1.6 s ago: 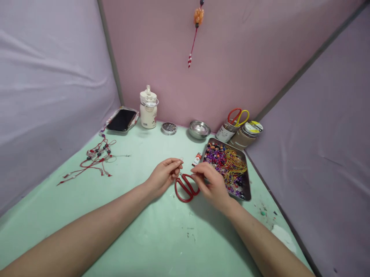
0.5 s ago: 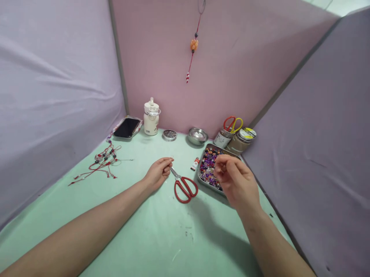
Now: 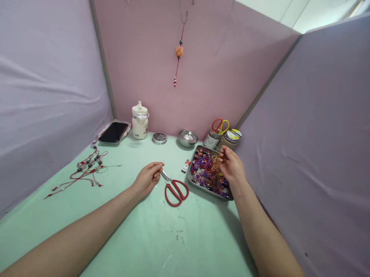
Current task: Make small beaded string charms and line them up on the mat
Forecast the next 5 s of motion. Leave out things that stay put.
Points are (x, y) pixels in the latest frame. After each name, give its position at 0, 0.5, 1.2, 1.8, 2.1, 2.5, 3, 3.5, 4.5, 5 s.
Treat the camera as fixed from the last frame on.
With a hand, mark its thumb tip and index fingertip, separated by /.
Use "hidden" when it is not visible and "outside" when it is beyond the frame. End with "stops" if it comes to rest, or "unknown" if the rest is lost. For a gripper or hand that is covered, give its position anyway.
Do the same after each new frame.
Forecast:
clear string with small orange beads: (163, 165) (165, 166) (164, 177) (161, 181) (160, 183) (161, 185) (162, 186) (162, 185) (159, 187) (158, 187)
right hand: (225, 147)/(223, 147) (230, 148)/(231, 146) (192, 167)/(190, 168) (179, 156)/(178, 158) (178, 158)/(178, 160) (185, 155)/(184, 157) (176, 163)/(175, 162) (174, 167)/(176, 172) (186, 176)/(186, 180) (176, 162)/(175, 161)

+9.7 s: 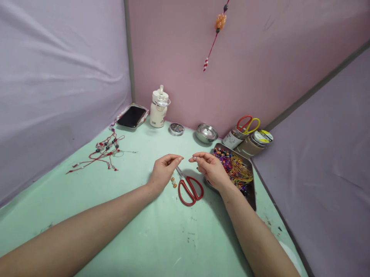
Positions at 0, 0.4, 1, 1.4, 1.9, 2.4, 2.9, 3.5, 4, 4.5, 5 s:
left hand: (183, 158)/(183, 159) (183, 158)/(183, 159) (183, 159)/(184, 160) (183, 159)/(184, 159) (184, 161)/(186, 162) (184, 163)/(187, 163) (185, 163)/(187, 164) (187, 161)/(187, 166) (181, 156)/(184, 161) (187, 163)/(189, 167) (188, 165)/(190, 169)
right hand: (196, 158)/(193, 156) (195, 158)/(194, 157) (194, 158)/(194, 157) (195, 158)/(194, 157) (195, 158)/(194, 157) (194, 159)/(193, 158) (190, 162)/(191, 161) (186, 166)/(189, 161) (197, 165)/(197, 171) (201, 159)/(196, 165) (200, 164)/(201, 168)

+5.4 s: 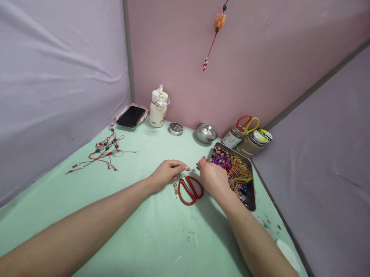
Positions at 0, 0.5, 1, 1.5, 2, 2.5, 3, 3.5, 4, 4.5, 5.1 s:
left hand: (189, 166)/(190, 170) (188, 165)/(189, 169) (184, 159)/(185, 162) (183, 158)/(184, 161) (183, 158)/(185, 162) (183, 158)/(185, 162) (183, 158)/(185, 162) (184, 160)/(186, 164) (186, 161)/(186, 166) (187, 164)/(187, 169) (184, 160)/(186, 162)
right hand: (199, 165)/(200, 168) (195, 166)/(190, 160) (195, 158)/(195, 161) (193, 161)/(192, 164) (193, 161)/(192, 165) (194, 160)/(193, 164) (194, 161)/(193, 164) (192, 162)/(192, 165) (189, 163)/(188, 166) (186, 166)/(185, 164) (188, 163)/(186, 163)

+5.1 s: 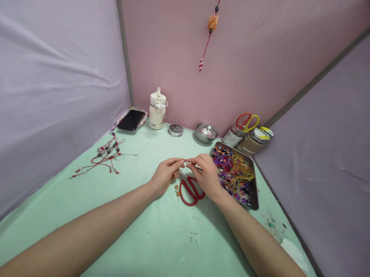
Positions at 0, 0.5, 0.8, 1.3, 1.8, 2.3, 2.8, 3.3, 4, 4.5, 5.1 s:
clear string with small orange beads: (177, 189) (176, 190) (176, 191) (182, 197) (190, 187) (193, 177) stops
left hand: (184, 160)/(186, 162) (180, 157)/(181, 160) (180, 156)/(181, 157) (196, 155)/(194, 157) (204, 135)/(201, 139) (202, 136)/(196, 137) (201, 143)/(197, 143) (201, 144)/(201, 142) (202, 141)/(198, 141) (203, 143)/(200, 143) (200, 138)/(199, 137)
right hand: (188, 164)/(186, 164) (187, 167)/(188, 158) (192, 166)/(192, 159) (203, 160)/(201, 162) (230, 146)/(224, 148) (207, 141)/(208, 134) (200, 145)/(205, 137) (198, 146)/(203, 140) (196, 148)/(197, 151) (197, 148)/(199, 151) (191, 153)/(190, 156)

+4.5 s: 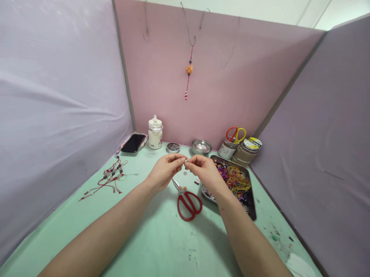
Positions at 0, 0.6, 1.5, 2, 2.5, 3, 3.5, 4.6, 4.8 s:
clear string with small orange beads: (183, 189) (182, 189) (165, 201) (168, 199) (171, 198) (171, 198) (172, 198) (177, 194) (177, 195)
left hand: (188, 159)/(187, 159) (184, 155)/(184, 154) (169, 142)/(168, 144) (180, 153)/(179, 155) (187, 159)/(187, 159) (188, 166)/(189, 164) (187, 161)/(186, 163) stops
right hand: (185, 163)/(187, 166) (181, 168)/(180, 170) (168, 196)/(167, 200) (180, 171)/(178, 166) (183, 161)/(182, 165) (185, 160)/(184, 162) (188, 158)/(187, 160) (216, 176)/(214, 177) (211, 183)/(212, 183)

